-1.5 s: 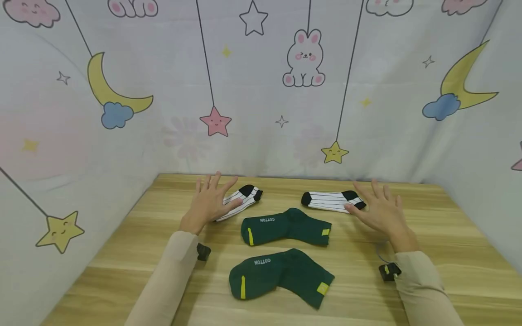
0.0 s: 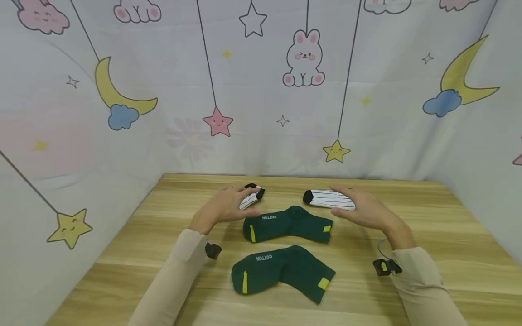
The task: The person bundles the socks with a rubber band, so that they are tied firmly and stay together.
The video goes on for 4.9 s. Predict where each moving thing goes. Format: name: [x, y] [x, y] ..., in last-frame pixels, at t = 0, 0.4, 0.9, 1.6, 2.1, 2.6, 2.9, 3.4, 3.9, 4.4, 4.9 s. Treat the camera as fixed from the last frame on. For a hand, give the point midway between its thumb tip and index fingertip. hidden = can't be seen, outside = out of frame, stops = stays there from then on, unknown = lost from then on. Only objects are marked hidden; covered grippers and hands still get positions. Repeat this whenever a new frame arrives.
left hand: [255, 200] [257, 205] [255, 216] [253, 226] [252, 231] [250, 241] [247, 246] [246, 251] [245, 254] [246, 252] [247, 249]
right hand: [326, 197] [320, 202] [315, 216] [316, 231] [316, 243] [318, 254] [320, 259] [319, 261] [319, 263] [320, 262] [322, 253]

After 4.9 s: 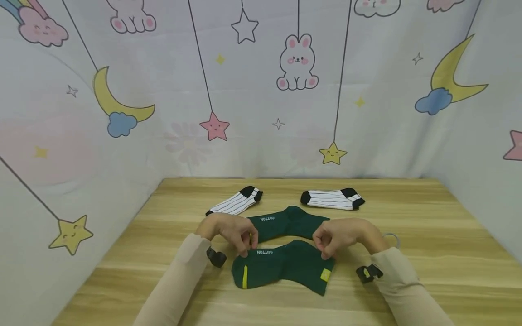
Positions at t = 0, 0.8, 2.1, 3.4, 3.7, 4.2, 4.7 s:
dark green sock with yellow marks: [283, 263] [286, 238] [289, 214] [289, 217] [288, 218] [287, 222] [287, 223]
left hand: [246, 250] [246, 229] [251, 203] [251, 204] [250, 208] [249, 213] [248, 216]
right hand: [319, 253] [320, 230] [321, 204] [320, 205] [317, 207] [315, 209] [314, 212]

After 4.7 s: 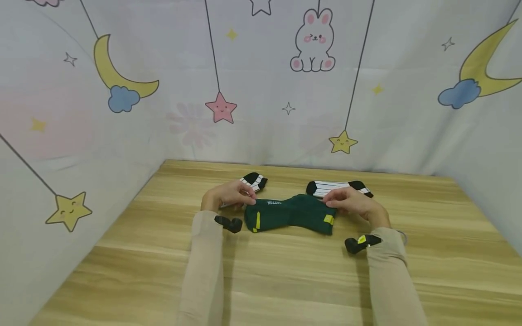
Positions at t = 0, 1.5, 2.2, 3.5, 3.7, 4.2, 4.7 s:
left hand: [251, 202] [249, 203] [249, 202] [248, 196] [248, 193] [236, 193] [223, 191]
right hand: [319, 203] [317, 205] [316, 203] [297, 190] [291, 188] [277, 180] [265, 177]

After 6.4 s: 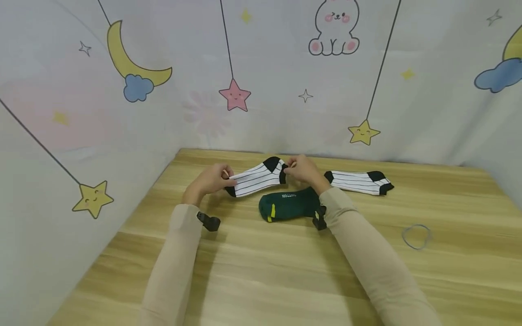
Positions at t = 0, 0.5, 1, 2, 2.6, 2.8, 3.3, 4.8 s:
white striped sock with black heel and toe: [255, 178] [270, 177] [284, 176] [299, 187] [304, 195] [306, 199] [306, 203] [305, 206]
left hand: [231, 180] [242, 174] [253, 171] [269, 178] [273, 185] [274, 188] [275, 194] [273, 199]
right hand: [282, 170] [295, 171] [311, 170] [331, 179] [335, 190] [336, 192] [339, 198] [339, 206]

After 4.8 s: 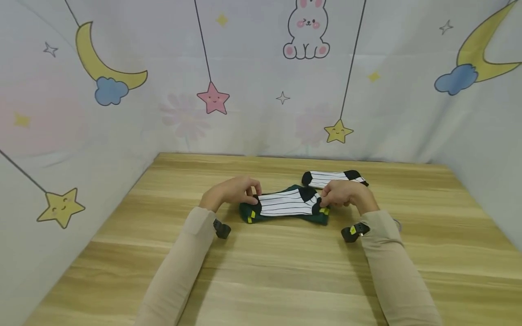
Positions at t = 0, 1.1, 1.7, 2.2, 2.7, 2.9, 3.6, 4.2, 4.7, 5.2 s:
left hand: [255, 200] [253, 197] [253, 196] [252, 197] [253, 196] [254, 196] [260, 194] [275, 188] [291, 182] [304, 180]
right hand: [318, 203] [317, 204] [316, 204] [316, 203] [317, 201] [318, 201] [319, 194] [331, 187] [342, 178] [353, 174]

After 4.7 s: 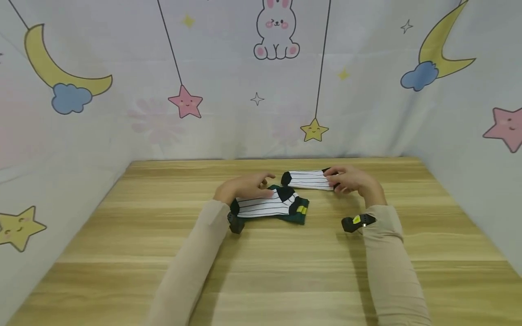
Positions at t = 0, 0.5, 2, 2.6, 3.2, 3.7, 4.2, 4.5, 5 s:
white striped sock with black heel and toe: [312, 179] [312, 179] [308, 175] [299, 175] [287, 176] [277, 181] [270, 187] [269, 189] [268, 195]
left hand: [270, 184] [284, 180] [280, 174] [268, 174] [255, 174] [245, 179] [237, 185] [236, 187] [235, 192]
right hand: [320, 176] [331, 172] [328, 174] [320, 170] [313, 172] [306, 176] [300, 180] [299, 182] [297, 187]

